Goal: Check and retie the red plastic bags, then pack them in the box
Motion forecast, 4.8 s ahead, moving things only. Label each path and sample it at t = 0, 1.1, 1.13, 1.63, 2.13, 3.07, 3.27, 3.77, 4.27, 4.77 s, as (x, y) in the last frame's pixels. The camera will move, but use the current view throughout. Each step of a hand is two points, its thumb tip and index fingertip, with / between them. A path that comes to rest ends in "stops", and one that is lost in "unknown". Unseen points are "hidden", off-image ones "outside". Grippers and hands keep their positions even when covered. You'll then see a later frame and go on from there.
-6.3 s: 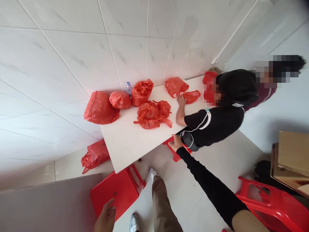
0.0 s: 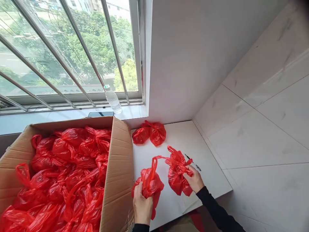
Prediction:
red plastic bag of sweets: (150, 184) (152, 152) (151, 152) (157, 146) (174, 143) stops
bunch of tied red bags: (179, 172) (173, 145) (173, 145) (170, 138) (186, 133) stops
black pen: (193, 162) (193, 162) (193, 162) (193, 162) (193, 162) (192, 156) (193, 158) (195, 157) (192, 151) (195, 153)
left hand: (151, 188)/(148, 179) (163, 164)/(154, 156) (163, 164)/(153, 155) (168, 153)/(165, 147) (183, 162)/(177, 153) (164, 189)/(160, 184) (163, 190)/(159, 185) unknown
right hand: (184, 172)/(184, 173) (179, 155)/(179, 144) (180, 155)/(179, 144) (177, 141)/(177, 138) (194, 140)/(195, 133) (193, 157)/(192, 156) (193, 158)/(192, 157) (195, 157)/(194, 155) (189, 149)/(188, 145) (194, 152)/(194, 148)

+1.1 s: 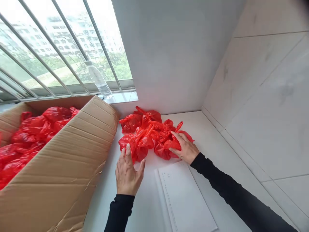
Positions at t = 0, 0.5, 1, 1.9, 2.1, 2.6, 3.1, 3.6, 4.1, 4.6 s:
red plastic bag of sweets: (137, 144) (147, 137) (172, 136) (172, 136) (172, 136) (172, 136) (172, 136) (171, 135) (152, 151) (155, 154)
bunch of tied red bags: (170, 140) (169, 133) (191, 126) (194, 126) (194, 126) (194, 126) (194, 126) (194, 126) (194, 126) (190, 131)
black pen: (198, 164) (198, 164) (198, 164) (196, 155) (197, 157) (199, 155) (192, 142) (198, 148) (202, 149) (186, 141)
left hand: (142, 155)/(127, 141) (153, 144)/(151, 135) (171, 156)/(163, 142) (138, 196)/(136, 187) (137, 198)/(135, 188) unknown
right hand: (170, 148)/(172, 132) (171, 131)/(172, 127) (197, 129)/(199, 120) (197, 157)/(196, 155) (197, 157)/(196, 156) (198, 155)/(197, 153) (187, 139)/(186, 135) (196, 146)/(196, 140) (203, 150)/(202, 149) (185, 144)/(183, 138)

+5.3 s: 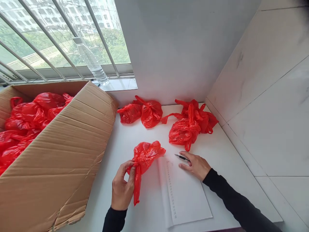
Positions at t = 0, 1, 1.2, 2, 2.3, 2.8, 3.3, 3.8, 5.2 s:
red plastic bag of sweets: (145, 158) (145, 169) (146, 170) (140, 172) (142, 173) (138, 172) (132, 178) (136, 186) (128, 196)
black pen: (183, 159) (161, 164) (162, 164) (169, 167) (159, 174) (164, 167) (168, 170) (172, 164) (173, 174)
left hand: (134, 167)/(135, 164) (136, 185)/(133, 171) (132, 181)/(132, 177) (117, 183)/(115, 183) (122, 186)/(118, 183) (118, 189)/(112, 179) unknown
right hand: (181, 164)/(180, 154) (161, 168)/(161, 169) (161, 168)/(163, 170) (166, 170)/(167, 170) (159, 178)/(155, 165) (159, 170)/(160, 158) (160, 170)/(164, 172) (172, 165)/(170, 164) unknown

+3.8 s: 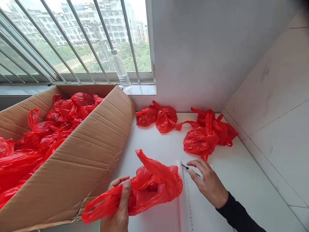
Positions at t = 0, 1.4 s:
red plastic bag of sweets: (151, 187) (144, 196)
black pen: (191, 170) (202, 178)
left hand: (131, 183)/(127, 176) (120, 184)/(124, 190)

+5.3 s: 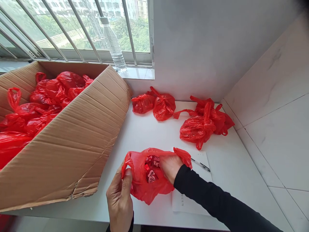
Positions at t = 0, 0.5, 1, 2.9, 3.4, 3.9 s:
left hand: (128, 171)/(126, 159) (127, 171)/(127, 161) (127, 173)/(125, 162) (126, 174)/(123, 162) (127, 176)/(122, 162) (127, 175)/(120, 162)

